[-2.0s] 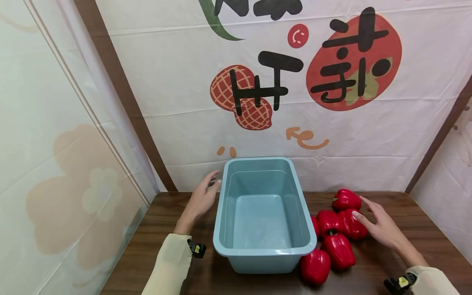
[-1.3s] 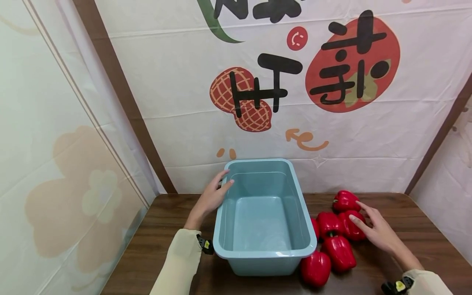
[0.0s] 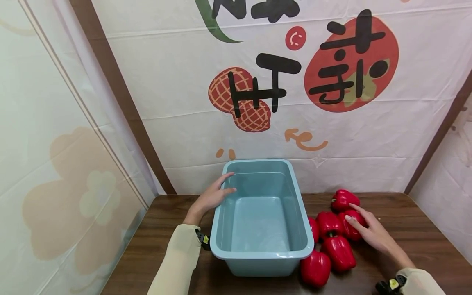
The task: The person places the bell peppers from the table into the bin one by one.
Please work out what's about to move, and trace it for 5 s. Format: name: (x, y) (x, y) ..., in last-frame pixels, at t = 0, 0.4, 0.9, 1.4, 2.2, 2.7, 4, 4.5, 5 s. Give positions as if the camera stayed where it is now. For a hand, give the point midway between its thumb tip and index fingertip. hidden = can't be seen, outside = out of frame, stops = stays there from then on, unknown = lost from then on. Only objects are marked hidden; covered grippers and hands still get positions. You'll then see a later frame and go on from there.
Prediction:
red bell pepper: (352, 226) (352, 226) (351, 224) (352, 225) (353, 225) (357, 222) (351, 204) (346, 201) (336, 195)
right hand: (339, 210) (336, 209) (335, 209) (335, 211) (335, 211) (340, 207) (333, 192) (328, 189) (320, 182)

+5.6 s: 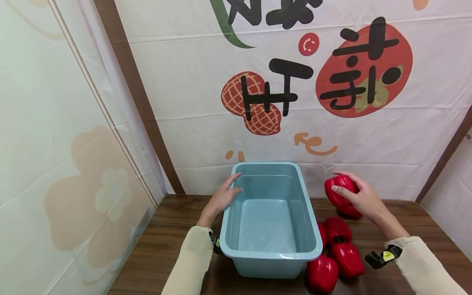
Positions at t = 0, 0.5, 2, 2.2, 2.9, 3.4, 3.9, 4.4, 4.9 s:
red bell pepper: (341, 192) (338, 190) (328, 182) (325, 181) (318, 179) (312, 178) (308, 178) (302, 178) (294, 180)
right hand: (324, 179) (321, 177) (311, 171) (309, 170) (301, 168) (296, 168) (290, 169) (285, 170) (277, 173)

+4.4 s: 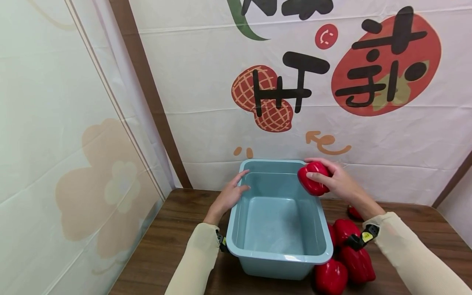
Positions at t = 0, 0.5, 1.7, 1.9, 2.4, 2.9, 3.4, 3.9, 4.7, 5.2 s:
red bell pepper: (314, 179) (306, 180) (294, 192) (294, 191) (293, 193) (292, 196) (292, 201) (263, 227) stops
right hand: (296, 169) (288, 172) (274, 183) (274, 183) (273, 184) (271, 187) (271, 189) (270, 189) (288, 183) (313, 182)

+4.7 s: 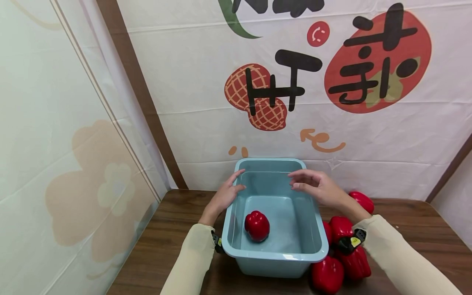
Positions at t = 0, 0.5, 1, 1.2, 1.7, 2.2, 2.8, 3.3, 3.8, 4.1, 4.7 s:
right hand: (282, 181) (308, 180) (326, 193) (330, 197) (334, 206) (336, 209) (334, 214) (332, 217) (328, 221) stops

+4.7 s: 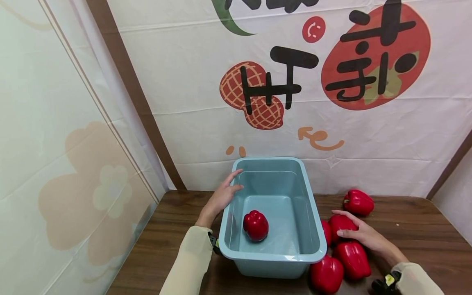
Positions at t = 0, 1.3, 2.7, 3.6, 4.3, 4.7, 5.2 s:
red bell pepper: (343, 228) (347, 225) (350, 217) (348, 212) (347, 211) (346, 208) (345, 204)
right hand: (326, 220) (330, 214) (332, 205) (332, 201) (330, 200) (330, 197) (329, 194)

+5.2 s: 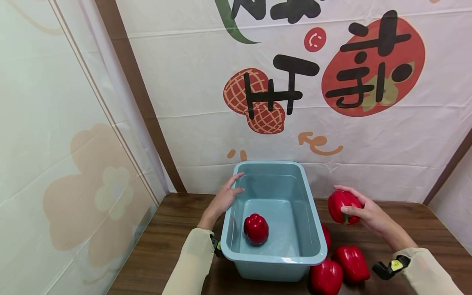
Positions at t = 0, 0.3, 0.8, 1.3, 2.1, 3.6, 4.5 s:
red bell pepper: (345, 206) (344, 205) (343, 203) (342, 200) (338, 197) (328, 191) (321, 189)

